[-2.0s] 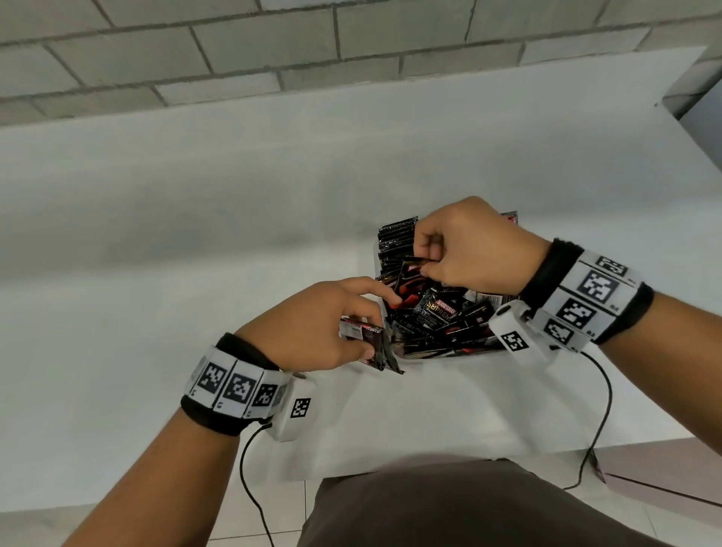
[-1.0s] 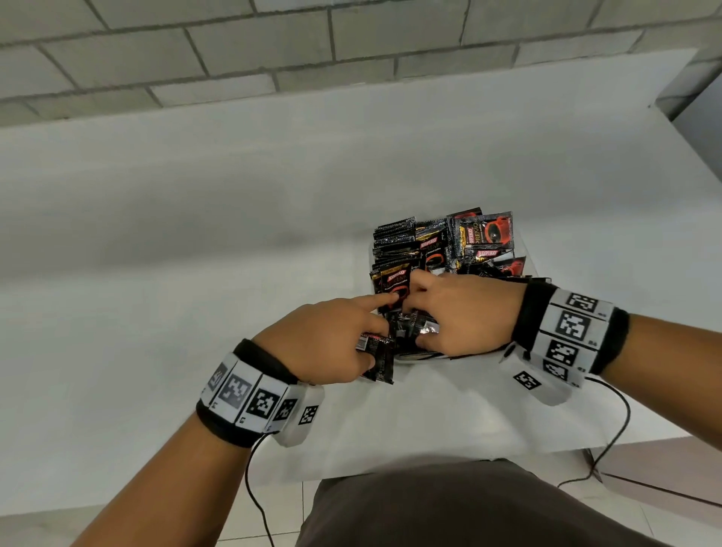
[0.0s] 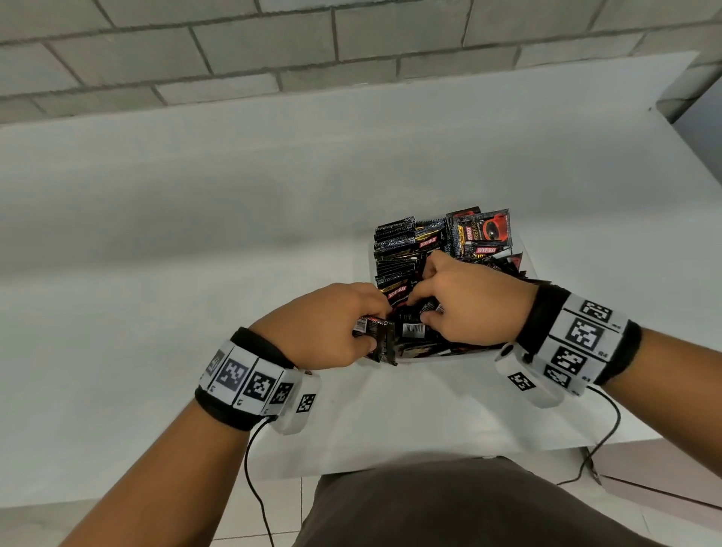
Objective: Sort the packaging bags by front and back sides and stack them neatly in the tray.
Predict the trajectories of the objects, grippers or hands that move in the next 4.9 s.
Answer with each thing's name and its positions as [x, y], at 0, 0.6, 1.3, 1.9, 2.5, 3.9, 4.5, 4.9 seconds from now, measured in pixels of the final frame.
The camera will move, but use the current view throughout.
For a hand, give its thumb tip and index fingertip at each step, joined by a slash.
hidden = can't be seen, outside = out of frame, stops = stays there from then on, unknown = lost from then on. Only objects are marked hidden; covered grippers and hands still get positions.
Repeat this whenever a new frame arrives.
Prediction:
black coffee sachet: [379, 338] [393, 353] [386, 338] [360, 295] [356, 263] [349, 274] [382, 368] [387, 366]
black coffee sachet: [413, 321] [432, 309] [430, 310] [439, 244] [394, 226] [429, 242] [417, 267] [408, 286]
left hand: [373, 342]/[387, 330] [382, 352]/[393, 335] [385, 335]/[399, 301] [370, 294]/[371, 289] [361, 247]/[364, 245] [368, 263]/[362, 263] [405, 365]/[413, 349] [415, 366]/[412, 363]
right hand: [418, 313]/[404, 303] [428, 280]/[435, 296] [429, 296]/[422, 297] [431, 252]/[420, 254] [417, 222]/[409, 213] [434, 234]/[432, 232] [424, 273]/[427, 266] [419, 286]/[424, 279]

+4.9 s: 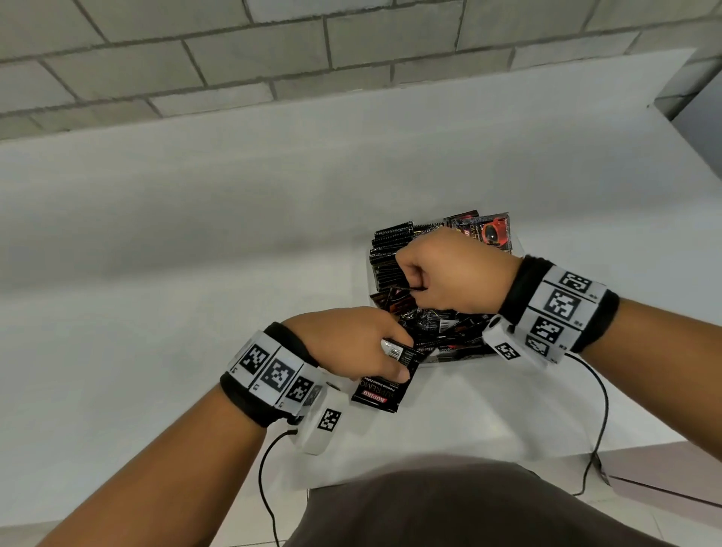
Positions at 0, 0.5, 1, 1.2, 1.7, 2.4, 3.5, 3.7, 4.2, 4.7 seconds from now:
black coffee sachet: [387, 377] [387, 375] [390, 376] [388, 376] [392, 377] [385, 372] [414, 238] [422, 273] [402, 293] hidden
left hand: [415, 376]/[413, 372] [413, 371]/[413, 373] [413, 372]/[416, 366] [412, 371]/[412, 367] [418, 373]/[416, 367] [408, 367]/[411, 363] [379, 296]/[382, 257] [427, 353]/[419, 332] [468, 365]/[413, 337] [453, 365]/[429, 324]
right hand: [418, 294]/[422, 287] [392, 312]/[414, 275] [395, 303]/[380, 253] [392, 293]/[386, 256] [404, 307]/[385, 251] [406, 320]/[391, 249] [434, 240]/[433, 216] [435, 267]/[434, 249] [409, 289]/[403, 283] [404, 290]/[402, 285]

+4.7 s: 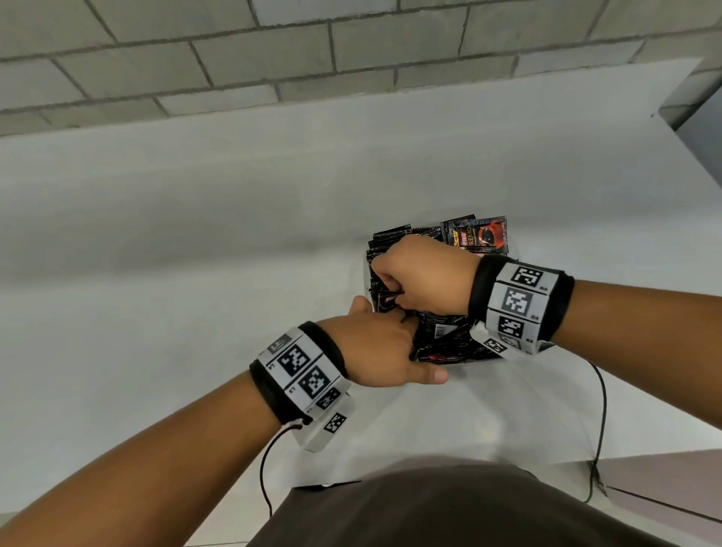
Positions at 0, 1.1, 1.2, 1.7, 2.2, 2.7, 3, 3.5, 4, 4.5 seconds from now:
bunch of black coffee sachets: hidden [419, 314] [417, 319] [418, 326] [434, 317] [496, 239] [498, 244] [510, 249] [513, 249] [519, 250]
black coffee sachet: hidden hidden hidden hidden hidden [405, 302] [410, 324] [419, 327] [433, 296] [430, 319]
left hand: [445, 368]/[423, 327] [399, 336]/[402, 313] [395, 334]/[402, 307] [392, 333]/[401, 306] [385, 334]/[396, 316] [395, 325]/[417, 311] [411, 342]/[397, 314] [403, 349]/[439, 311] [407, 311]/[443, 315] [410, 310]/[435, 267]
right hand: [400, 292]/[397, 287] [421, 343]/[440, 308] [425, 343]/[444, 311] [426, 340]/[430, 322] [432, 327]/[412, 306] [481, 263]/[479, 228] [486, 269]/[485, 238] [498, 273]/[499, 238] [501, 275]/[502, 238] [506, 275]/[508, 244]

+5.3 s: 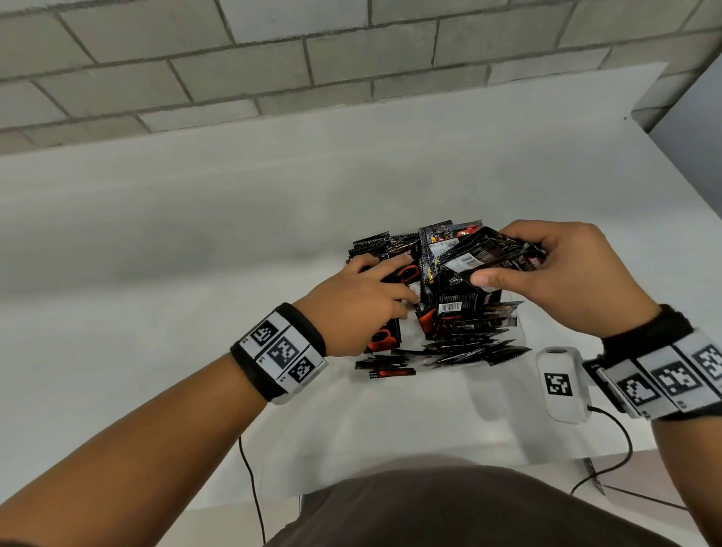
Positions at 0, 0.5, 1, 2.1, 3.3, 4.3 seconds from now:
bunch of black coffee sachets: [489, 255] [455, 223] [354, 250] [349, 280] [293, 283] [320, 277]
small stack of black coffee sachets: [387, 364] [387, 364] [387, 364] [387, 364] [388, 357] [344, 274]
left hand: [368, 321]/[404, 319] [422, 275]/[409, 203] [354, 244]/[372, 227] [364, 280]/[380, 264] [304, 285]/[318, 275] [338, 289]/[345, 256]
right hand: [476, 279]/[481, 252] [453, 252]/[454, 217] [351, 292]/[373, 204] [366, 257]/[364, 237] [396, 330]/[400, 337] [390, 239]/[400, 234]

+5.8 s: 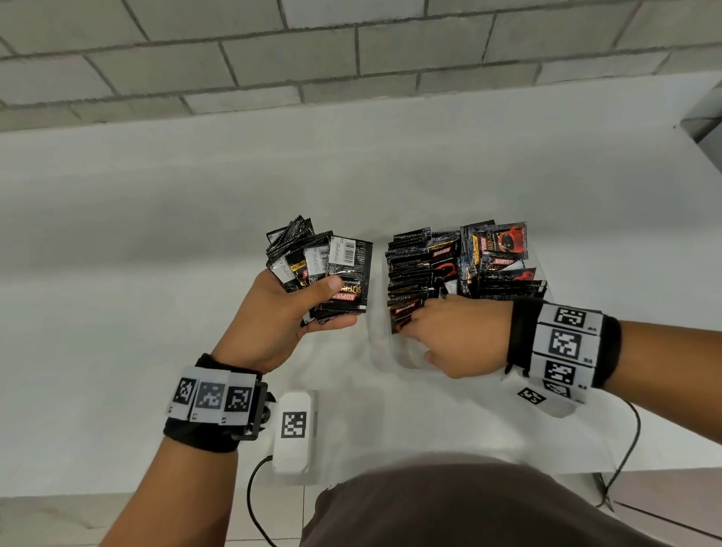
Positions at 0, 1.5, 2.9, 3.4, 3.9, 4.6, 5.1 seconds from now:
bunch of black coffee sachets: [322, 271] [341, 278] [323, 263] [319, 272] [349, 282] [357, 279] [323, 274]
black coffee sachet: [349, 273] [367, 283] [429, 302] [413, 326] [425, 336] stops
black coffee sachet: hidden hidden hidden hidden hidden [392, 286] [420, 304]
left hand: [335, 282]/[337, 253] [355, 290]/[361, 264] [350, 266]/[354, 251] [346, 287]/[349, 271] [372, 315]/[380, 281] [378, 281]/[387, 267] [345, 274]/[352, 267]
right hand: [428, 351]/[427, 348] [427, 312]/[415, 312] [444, 289]/[443, 278] [417, 314]/[438, 305] [411, 274]/[430, 275] [426, 286]/[411, 295] [433, 287]/[433, 274]

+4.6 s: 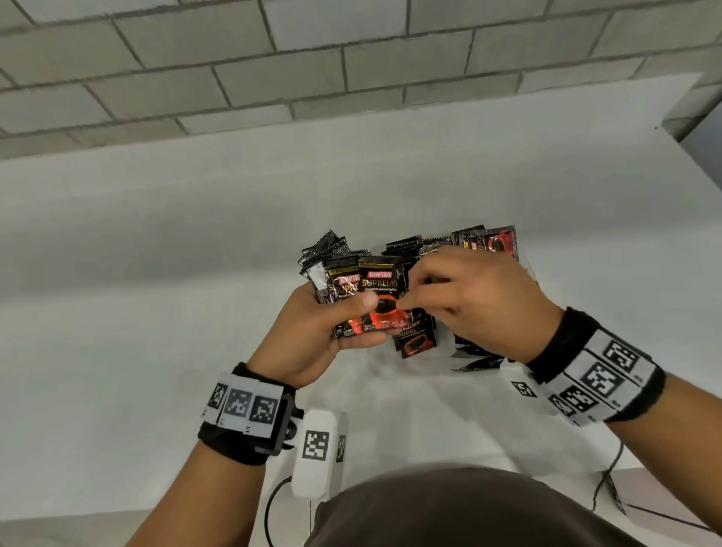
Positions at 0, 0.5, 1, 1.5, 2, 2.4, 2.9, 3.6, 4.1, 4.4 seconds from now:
bunch of black coffee sachets: [350, 288] [317, 284] [318, 292] [335, 297] [336, 293] [314, 293] [327, 297] [336, 294] [320, 289] [333, 293]
black coffee sachet: [384, 293] [412, 310] [413, 338] [414, 346] [414, 346] hidden hidden hidden hidden hidden
black coffee sachet: hidden [326, 291] [326, 300] [349, 305] [417, 281] [415, 350] [417, 353] [417, 351] hidden hidden
black coffee sachet: hidden hidden hidden hidden [343, 305] [319, 302] [334, 305] [407, 281] [418, 350] [420, 356]
left hand: [370, 288]/[379, 275] [338, 283]/[346, 276] [341, 310]/[346, 292] [357, 321]/[365, 296] [362, 309]/[366, 292] [338, 302]/[343, 288] [341, 316]/[352, 293] [361, 307]/[369, 287] [332, 306]/[341, 283] [344, 319]/[358, 298]
right hand: [418, 292]/[403, 301] [425, 292]/[423, 279] [427, 316]/[413, 319] [412, 310]/[417, 299] [426, 281]/[432, 265] [421, 349]/[434, 337] [414, 359]/[443, 338] [419, 267]/[421, 265] [424, 351]/[428, 328] [413, 345]/[427, 311]

